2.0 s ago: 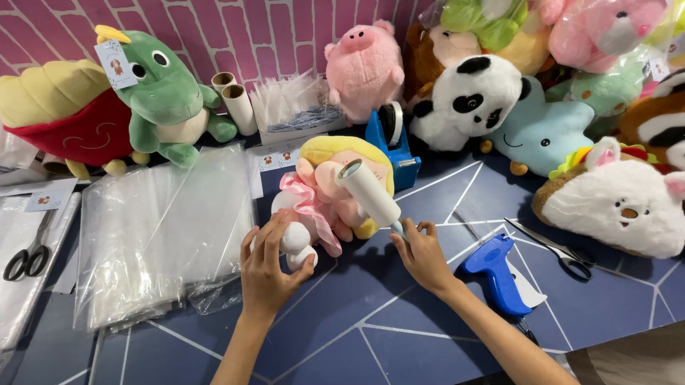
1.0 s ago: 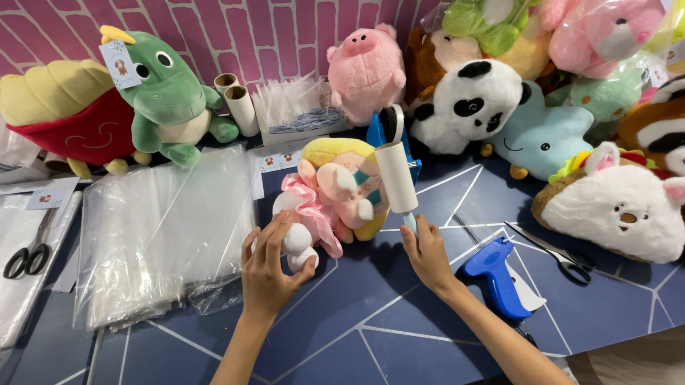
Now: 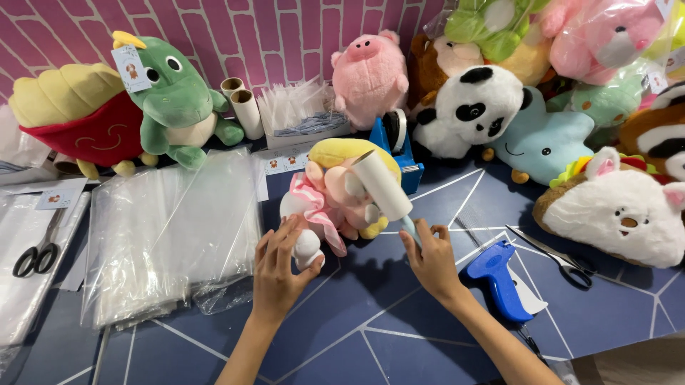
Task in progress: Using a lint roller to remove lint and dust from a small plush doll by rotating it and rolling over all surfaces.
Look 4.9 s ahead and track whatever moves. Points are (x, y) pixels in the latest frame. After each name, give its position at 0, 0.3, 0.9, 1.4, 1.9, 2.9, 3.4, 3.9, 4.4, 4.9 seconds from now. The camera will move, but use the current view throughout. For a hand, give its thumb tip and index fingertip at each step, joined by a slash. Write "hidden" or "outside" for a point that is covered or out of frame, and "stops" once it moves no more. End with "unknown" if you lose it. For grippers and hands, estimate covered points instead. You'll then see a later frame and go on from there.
white lint roller with light blue handle: (384, 187) (384, 182) (380, 170) (371, 184) (371, 196) (360, 204) (379, 188) (390, 186) (370, 208) (361, 222)
left hand: (324, 253)/(301, 231) (322, 253)/(307, 233) (332, 264)/(305, 224) (324, 260)/(304, 223) (318, 253)/(278, 218) (321, 251)/(272, 219) (324, 253)/(276, 223) (321, 257)/(281, 225) (322, 253)/(280, 225) (309, 250)/(262, 222)
right hand: (400, 234)/(408, 235) (409, 231)/(417, 228) (410, 217)/(419, 216) (407, 231)/(414, 229) (395, 243)/(403, 242) (393, 251)/(398, 240) (400, 239)/(403, 242) (406, 234)/(408, 236) (394, 249)/(401, 243) (388, 254)/(395, 251)

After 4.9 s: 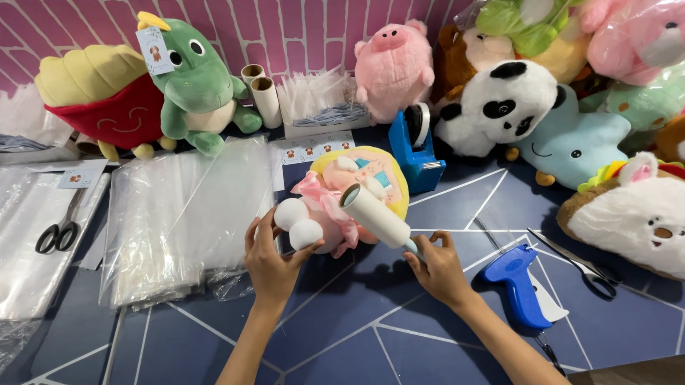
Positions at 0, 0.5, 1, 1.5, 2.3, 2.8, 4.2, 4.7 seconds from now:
white lint roller with light blue handle: (377, 217) (387, 203) (391, 198) (401, 191) (379, 210) (375, 213) (374, 213) (380, 211)
left hand: (324, 243)/(277, 212) (339, 247)/(292, 209) (342, 251)/(296, 212) (342, 251)/(296, 212) (342, 250)/(296, 213) (341, 251)/(300, 214) (339, 253)/(310, 220) (308, 254)/(290, 215)
right hand: (403, 251)/(410, 248) (409, 245)/(416, 245) (413, 244)/(417, 239) (419, 239)/(421, 238) (405, 250)/(410, 239) stops

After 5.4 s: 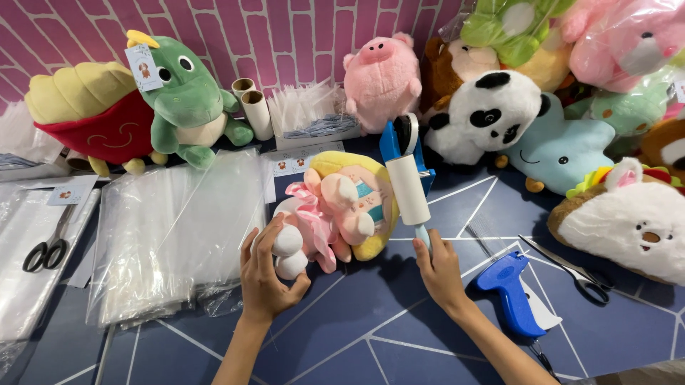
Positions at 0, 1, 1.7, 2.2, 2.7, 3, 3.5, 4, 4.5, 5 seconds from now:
white lint roller with light blue handle: (409, 191) (386, 207) (392, 200) (396, 196) (382, 209) (364, 229) (401, 199) (402, 200) (418, 191) (407, 198)
left hand: (302, 269)/(284, 228) (309, 265)/(284, 228) (313, 265)/(288, 229) (317, 268)/(290, 227) (318, 268)/(292, 226) (314, 270)/(292, 230) (306, 268)/(294, 232) (312, 268)/(296, 239) (301, 251)/(290, 248) (306, 256)/(293, 225)
right hand: (417, 241)/(419, 242) (406, 253)/(406, 248) (406, 249)/(404, 251) (408, 246)/(412, 243) (402, 253)/(406, 253) (390, 265)/(396, 259) (409, 246)/(412, 247) (411, 248)/(415, 249) (422, 241)/(420, 247) (412, 248)/(417, 245)

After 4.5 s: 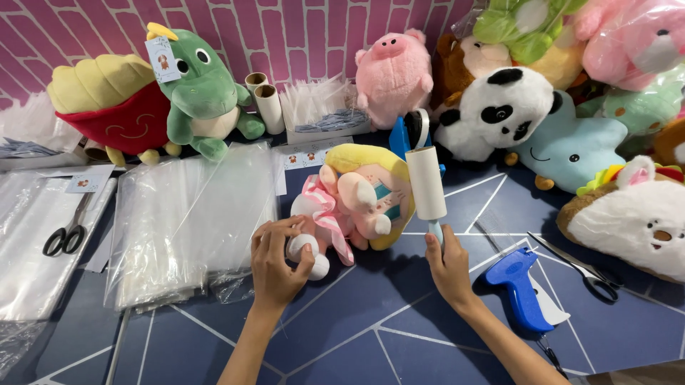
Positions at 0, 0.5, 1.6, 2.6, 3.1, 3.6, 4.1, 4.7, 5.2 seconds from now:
blonde plush doll in pink dress: (350, 203) (347, 206) (357, 199) (358, 200) (343, 203) (342, 202) (338, 197) (340, 197) (339, 191)
white lint roller with light blue handle: (427, 185) (416, 192) (362, 221) (369, 230) (382, 213) (375, 251) (359, 253) (374, 236) (370, 240)
left hand: (311, 242)/(301, 238) (316, 246)/(303, 216) (353, 260)/(313, 223) (350, 258)/(314, 220) (354, 259)/(317, 225) (329, 246)/(322, 221) (328, 242)/(326, 225) (324, 238)/(325, 212) (323, 225)/(333, 208)
right hand: (429, 234)/(427, 240) (420, 242)/(425, 239) (392, 266)/(398, 266) (396, 271)/(396, 259) (404, 259)/(405, 262) (402, 275)/(404, 267) (396, 270)/(398, 261) (405, 264)/(406, 256) (404, 253)/(404, 241)

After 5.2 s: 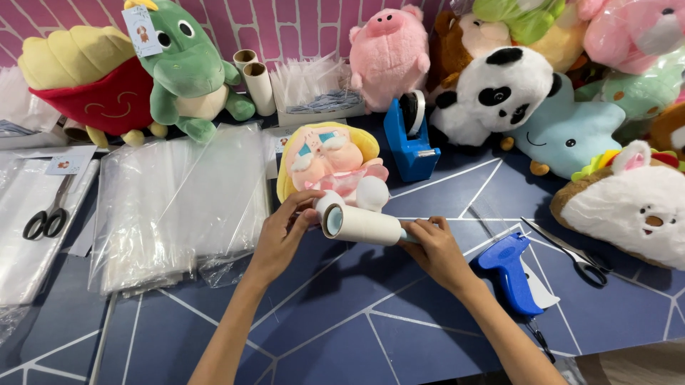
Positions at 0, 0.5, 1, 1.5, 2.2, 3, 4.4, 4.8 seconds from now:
white lint roller with light blue handle: (364, 226) (367, 227) (374, 210) (374, 215) (372, 218) (357, 237) (378, 215) (375, 218)
left hand: (315, 209)/(325, 192) (335, 201)/(342, 187) (322, 175)/(334, 169) (336, 177)/(337, 172) (334, 182)/(337, 169) stops
right hand: (398, 239)/(398, 227) (410, 237)/(403, 222) (407, 231)/(407, 220) (409, 228)/(409, 217) (411, 225)/(409, 215) (404, 232)/(398, 220) (413, 226)/(407, 207) (411, 228)/(405, 210)

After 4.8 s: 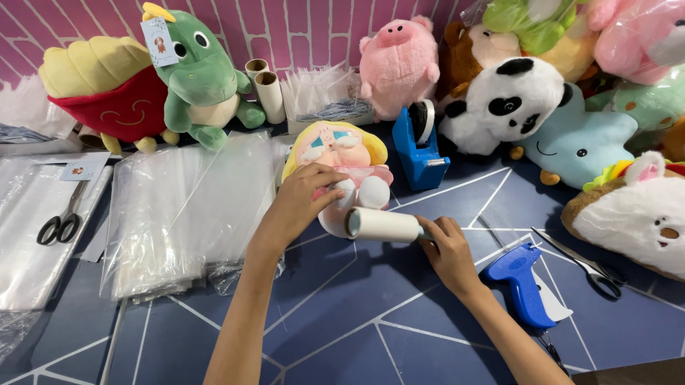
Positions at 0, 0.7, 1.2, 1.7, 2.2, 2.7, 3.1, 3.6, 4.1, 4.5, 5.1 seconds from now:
white lint roller with light blue handle: (384, 226) (376, 233) (372, 237) (381, 228) (393, 220) (368, 242) (370, 239) (372, 238) (373, 236) (368, 243) (369, 216)
left hand: (346, 192)/(349, 177) (348, 192)/(350, 177) (344, 193)/(344, 178) (341, 192)/(343, 179) (344, 192)/(344, 178) (343, 191)/(343, 177) (342, 192)/(343, 177) (343, 192)/(344, 179) (343, 193)/(343, 178) (344, 196)/(342, 179) (340, 215)/(340, 182)
right hand: (421, 236)/(415, 218) (419, 235)/(412, 223) (419, 237)/(410, 222) (418, 237)/(411, 219) (425, 234)/(419, 213) (414, 240)/(403, 224) (416, 238)/(406, 223) (416, 237)/(406, 220) (416, 238)/(407, 220) (414, 242)/(405, 225) (394, 266)/(397, 251)

